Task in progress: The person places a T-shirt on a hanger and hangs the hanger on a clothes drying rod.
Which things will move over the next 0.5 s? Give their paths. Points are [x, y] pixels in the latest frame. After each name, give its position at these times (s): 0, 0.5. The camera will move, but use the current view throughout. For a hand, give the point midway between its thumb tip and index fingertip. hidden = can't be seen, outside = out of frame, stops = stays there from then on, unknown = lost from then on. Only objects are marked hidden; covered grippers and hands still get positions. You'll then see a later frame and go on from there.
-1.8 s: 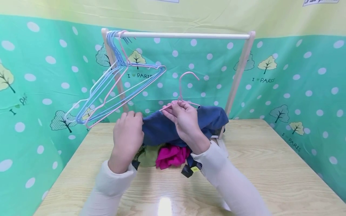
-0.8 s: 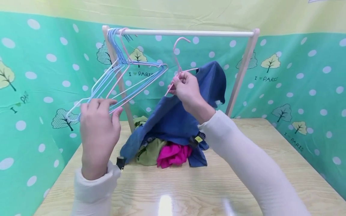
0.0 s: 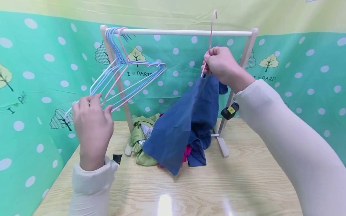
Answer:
dark blue T-shirt: [187, 123] [200, 120]
pink wire hanger: [208, 59] [225, 55]
right hand: [202, 55] [220, 55]

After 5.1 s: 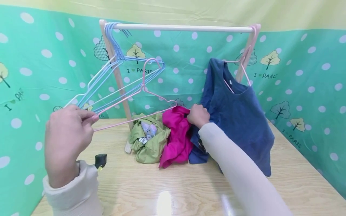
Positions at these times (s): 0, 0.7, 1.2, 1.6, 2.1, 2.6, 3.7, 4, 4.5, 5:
pink wire hanger: [142, 102] [144, 102] [147, 105] [151, 103] [154, 99] [153, 98] [158, 99] [158, 99] [162, 100] [164, 98]
left hand: [89, 117] [91, 117] [96, 118] [105, 117] [111, 114] [106, 112] [108, 111] [107, 110] [113, 111] [116, 109]
right hand: [189, 116] [189, 119] [183, 108] [185, 105] [176, 102] [179, 97] [177, 99] [176, 99] [178, 100] [177, 94]

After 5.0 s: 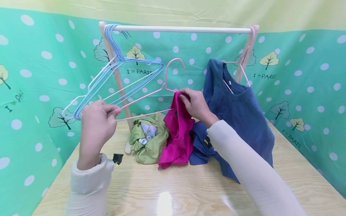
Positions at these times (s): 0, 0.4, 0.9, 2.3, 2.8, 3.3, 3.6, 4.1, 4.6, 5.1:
pink wire hanger: [163, 99] [167, 99] [172, 96] [176, 105] [177, 105] [177, 106] [177, 106] [179, 104] [182, 101] [185, 98]
magenta T-shirt: [177, 131] [178, 131] [177, 127] [177, 136] [181, 138] [181, 130] [180, 130] [178, 137] [169, 133] [167, 129]
left hand: [116, 110] [122, 110] [129, 109] [165, 118] [184, 133] [191, 146] [184, 143] [172, 132] [159, 119] [148, 110]
right hand: [176, 94] [177, 94] [174, 87] [181, 100] [183, 100] [182, 101] [182, 101] [186, 99] [188, 98] [192, 97]

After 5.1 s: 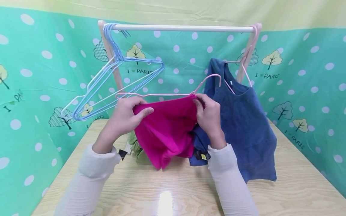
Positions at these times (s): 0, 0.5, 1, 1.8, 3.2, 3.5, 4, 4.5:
pink wire hanger: [185, 98] [185, 98] [187, 100] [193, 101] [198, 98] [201, 99] [200, 99] [197, 100]
magenta T-shirt: [167, 130] [165, 130] [164, 131] [163, 129] [162, 131] [161, 132] stops
left hand: [148, 111] [145, 107] [144, 109] [132, 107] [136, 113] [134, 119] [137, 125] [141, 122]
right hand: [192, 97] [190, 99] [186, 103] [195, 103] [195, 101] [198, 101] [198, 101] [194, 102]

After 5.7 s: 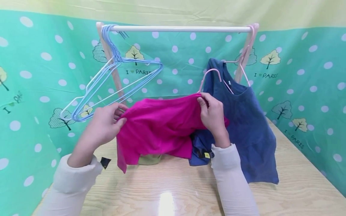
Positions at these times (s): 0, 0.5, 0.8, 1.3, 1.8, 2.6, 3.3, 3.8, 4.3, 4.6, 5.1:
pink wire hanger: [200, 95] [199, 96] [197, 95] [195, 95] [191, 98] [183, 102] [180, 101] [177, 100] [171, 98] [167, 96] [158, 90]
magenta T-shirt: [161, 127] [155, 123] [157, 127] [161, 128] [165, 132] [166, 134] [166, 133] [165, 132] [164, 130] [162, 128] [160, 123]
left hand: [124, 115] [114, 103] [121, 108] [131, 108] [140, 110] [152, 113] [152, 108] [149, 105] [144, 103] [139, 101] [130, 97]
right hand: [196, 97] [195, 99] [194, 98] [192, 97] [188, 99] [181, 102] [181, 103] [185, 103] [187, 103] [190, 103] [200, 97]

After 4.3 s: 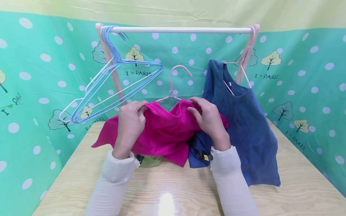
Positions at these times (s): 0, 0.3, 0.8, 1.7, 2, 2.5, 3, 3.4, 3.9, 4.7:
pink wire hanger: [171, 99] [167, 97] [158, 91] [147, 90] [147, 90] [160, 95] [165, 95] [171, 98] [178, 101] [181, 102]
magenta T-shirt: [164, 131] [163, 129] [160, 125] [155, 125] [155, 125] [158, 128] [159, 128] [158, 130] [159, 133] [160, 133]
left hand: [144, 105] [139, 102] [130, 99] [118, 97] [119, 98] [131, 100] [130, 105] [131, 106] [132, 115] [131, 113]
right hand: [187, 104] [191, 104] [200, 98] [207, 102] [207, 100] [183, 102] [188, 102] [180, 103] stops

